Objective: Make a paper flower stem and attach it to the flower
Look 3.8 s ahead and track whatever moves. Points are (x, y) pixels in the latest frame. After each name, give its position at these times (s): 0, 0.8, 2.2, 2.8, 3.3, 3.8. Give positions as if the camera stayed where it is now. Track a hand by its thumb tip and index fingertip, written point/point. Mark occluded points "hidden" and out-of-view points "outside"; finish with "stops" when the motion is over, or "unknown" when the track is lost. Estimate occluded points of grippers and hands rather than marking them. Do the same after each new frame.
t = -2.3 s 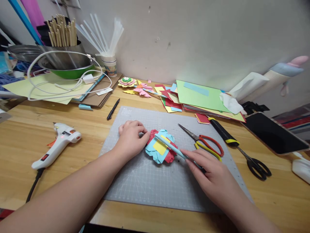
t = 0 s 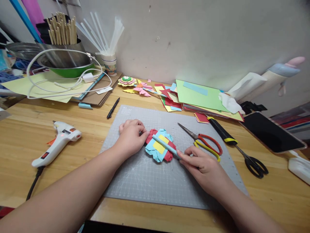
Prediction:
light blue rolled paper stem: (177, 154) (177, 153) (191, 156) (197, 157) (193, 157) (192, 157)
left hand: (147, 130)/(145, 137) (147, 130)/(146, 137) (161, 154)/(161, 138) stops
right hand: (181, 158)/(171, 151) (181, 157)/(170, 150) (180, 152)/(172, 145) (186, 151)/(174, 143) (182, 153)/(172, 146) (181, 153)/(170, 147)

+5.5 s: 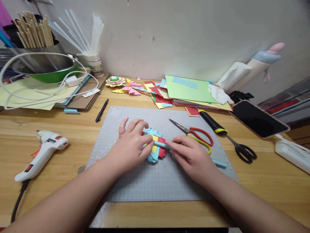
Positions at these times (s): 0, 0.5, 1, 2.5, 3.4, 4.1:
layered multicolor paper flower: (153, 145) (150, 144) (149, 145) (153, 144) (150, 143) (154, 124)
light blue rolled paper stem: (183, 152) (179, 150) (180, 151) (177, 150) (184, 149) (188, 173)
left hand: (150, 140)/(148, 145) (133, 127)/(138, 123) (136, 130)/(136, 138) (144, 143)/(153, 142) (127, 125)/(137, 121) unknown
right hand: (172, 149)/(162, 141) (169, 148)/(157, 143) (153, 148)/(143, 139) (174, 148)/(169, 149) (173, 147)/(174, 149) (168, 145)/(165, 150)

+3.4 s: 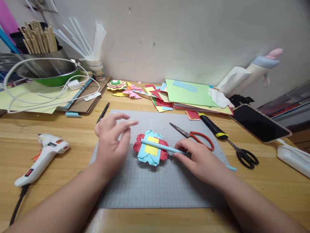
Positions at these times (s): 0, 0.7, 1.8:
layered multicolor paper flower: (151, 148) (155, 128) (150, 132)
light blue rolled paper stem: (184, 154) (188, 179) (183, 179)
right hand: (174, 152)/(174, 153) (168, 150)/(166, 155) (164, 153)/(163, 159)

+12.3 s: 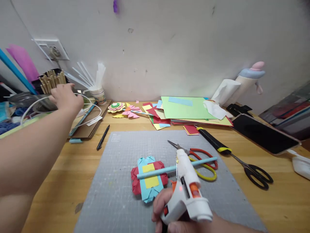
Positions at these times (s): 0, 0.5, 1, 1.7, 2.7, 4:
white hot glue gun: (186, 188) (185, 186) (185, 185) (182, 183) (178, 181) (174, 186)
left hand: (82, 90)/(74, 86) (76, 79)/(54, 76) (94, 87)/(86, 87) (98, 91)/(93, 94) unknown

